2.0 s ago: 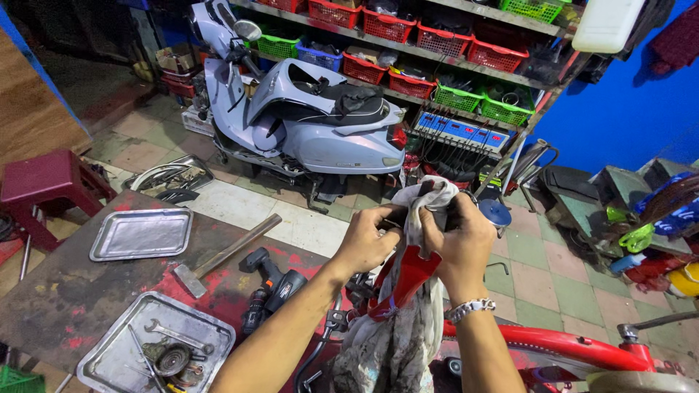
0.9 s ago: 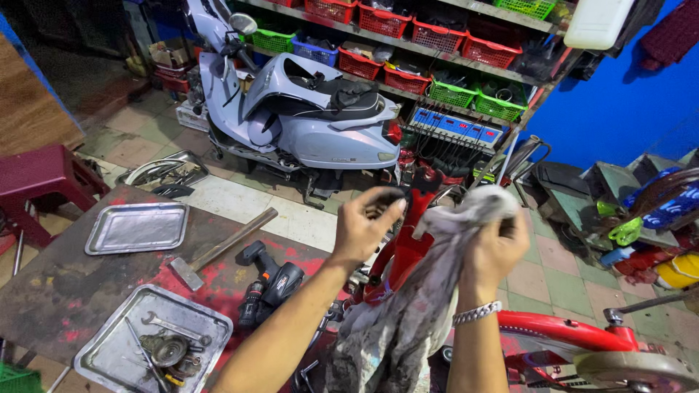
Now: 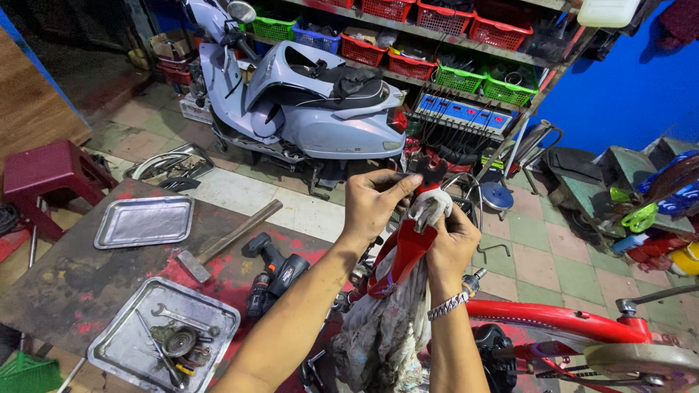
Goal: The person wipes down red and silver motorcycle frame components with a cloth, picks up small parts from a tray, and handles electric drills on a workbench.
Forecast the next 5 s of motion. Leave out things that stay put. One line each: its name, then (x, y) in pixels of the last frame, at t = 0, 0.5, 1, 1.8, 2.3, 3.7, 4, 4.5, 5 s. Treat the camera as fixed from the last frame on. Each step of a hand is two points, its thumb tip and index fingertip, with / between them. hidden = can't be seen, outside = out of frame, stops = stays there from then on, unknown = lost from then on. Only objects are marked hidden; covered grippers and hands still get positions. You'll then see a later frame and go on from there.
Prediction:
dirty white cloth rag: (391, 322) (386, 318) (387, 321) (387, 322) (386, 323) (386, 327) (390, 280) (428, 209) (430, 207)
left hand: (415, 179)/(414, 182) (416, 182)/(416, 185) (421, 180)/(417, 181) (422, 180)/(414, 181) (427, 176)/(420, 183) (432, 185)/(423, 181) (429, 182)/(419, 182) (430, 181)/(419, 181) (413, 182)/(412, 187)

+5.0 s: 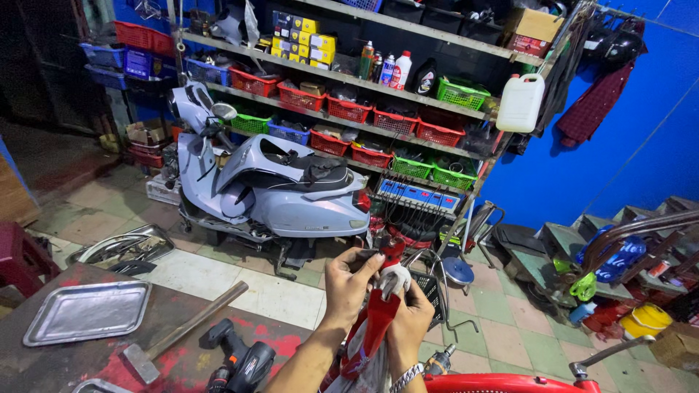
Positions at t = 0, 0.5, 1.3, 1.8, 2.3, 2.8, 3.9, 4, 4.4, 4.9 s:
dirty white cloth rag: (395, 279) (393, 282) (366, 383) (362, 391) (365, 391) (381, 386) outside outside outside outside
red bicycle front fork: (379, 311) (378, 315) (380, 316) (380, 316) (386, 316) (391, 297) stops
left hand: (379, 257)/(378, 262) (381, 251)/(380, 263) (386, 249)/(382, 265) (383, 256)/(383, 264) (392, 248)/(386, 265) (315, 331)/(319, 320) outside outside outside outside
right hand: (395, 280)/(395, 270) (396, 284)/(396, 273) (395, 287)/(397, 276) (397, 287)/(397, 277) (404, 288)/(405, 277) (436, 339)/(433, 329) outside outside outside outside

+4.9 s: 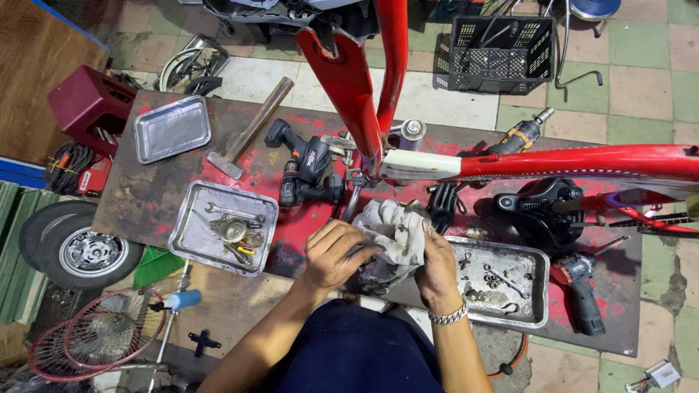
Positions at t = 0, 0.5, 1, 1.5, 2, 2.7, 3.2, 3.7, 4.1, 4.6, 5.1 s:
dirty white cloth rag: (388, 242) (399, 248) (402, 249) (401, 250) (401, 251) (404, 250) (392, 247) (399, 220) (429, 184) (377, 148) (382, 151)
left hand: (383, 249)/(366, 235) (387, 250)/(380, 242) (387, 252)/(387, 244) (387, 255)/(387, 245) (377, 264)/(384, 251) (386, 254)/(372, 242) (387, 255)/(375, 229) (396, 215)/(390, 211) (326, 108)/(327, 96) (367, 104)/(365, 86) (367, 104)/(365, 88)
right hand: (425, 229)/(410, 223) (412, 251)/(399, 253) (400, 261)/(389, 260) (400, 261)/(390, 261) (398, 263)/(386, 267) (432, 257)/(415, 248) (405, 239)/(403, 224) (385, 272)/(408, 242) (516, 77)/(501, 62) outside outside

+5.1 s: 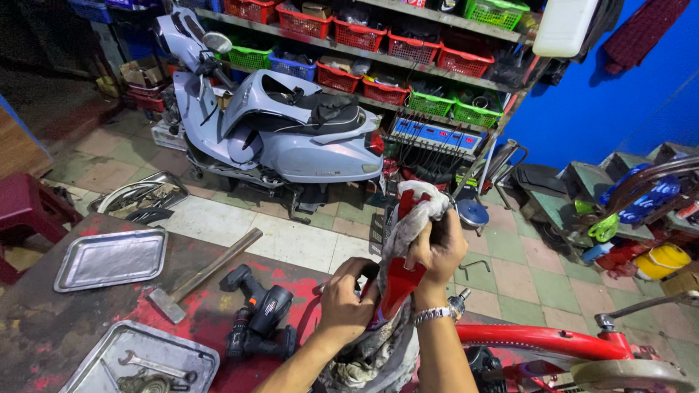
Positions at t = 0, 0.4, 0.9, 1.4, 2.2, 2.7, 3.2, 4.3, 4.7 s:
dirty white cloth rag: (388, 322) (390, 315) (387, 305) (382, 313) (387, 302) (383, 301) (412, 298) (364, 342) (361, 330)
left hand: (376, 280)/(373, 266) (376, 280)/(372, 266) (373, 283)/(372, 270) (377, 285)/(372, 272) (379, 289)/(376, 273) (376, 289)/(375, 275) (377, 278)/(371, 271) (394, 248)/(388, 242) (392, 234)/(393, 234)
right hand: (430, 214)/(430, 205) (413, 226)/(429, 203) (400, 209)/(418, 204) (400, 229)/(421, 211) (409, 208)/(418, 201) (428, 173)/(431, 189) (478, 244)/(482, 234) (403, 252)/(410, 243) (405, 241)/(411, 233)

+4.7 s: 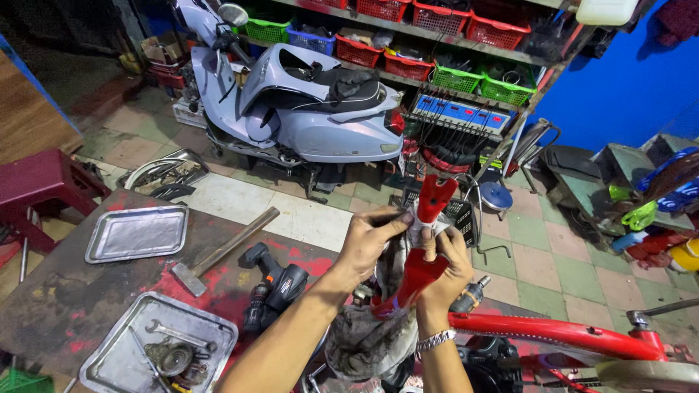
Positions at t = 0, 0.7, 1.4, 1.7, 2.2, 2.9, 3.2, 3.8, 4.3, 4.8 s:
dirty white cloth rag: (377, 317) (385, 310) (387, 357) (366, 389) (363, 387) outside (252, 383) (121, 238) (136, 246) (136, 246)
left hand: (411, 219)/(412, 219) (411, 212)/(412, 205) (349, 255)/(355, 250) (335, 360)/(322, 364) outside outside (230, 392)/(211, 368) (117, 252)/(79, 224) (256, 340)/(248, 359) outside
right hand: (425, 227)/(432, 219) (441, 217)/(451, 207) (420, 367)/(418, 360) outside outside outside/(357, 391) outside/(311, 383) (198, 382)/(208, 374) outside/(259, 385) outside

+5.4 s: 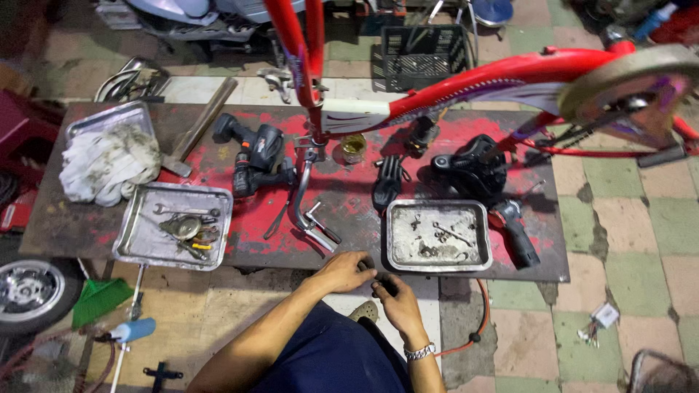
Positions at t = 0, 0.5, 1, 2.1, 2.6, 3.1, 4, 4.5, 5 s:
left hand: (373, 275)/(369, 267) (340, 264)/(335, 252) (300, 256)/(298, 249) (331, 262)/(330, 258) (399, 288)/(392, 281) (405, 269)/(395, 261) (339, 219)/(323, 216) (370, 177)/(365, 176) (371, 174)/(365, 172)
right hand: (374, 285)/(374, 279) (342, 274)/(341, 269) (303, 270)/(302, 264) (330, 275)/(335, 271) (399, 298)/(398, 289) (465, 280)/(463, 276) (475, 276)/(469, 272) (409, 251)/(410, 251) (427, 259)/(429, 258)

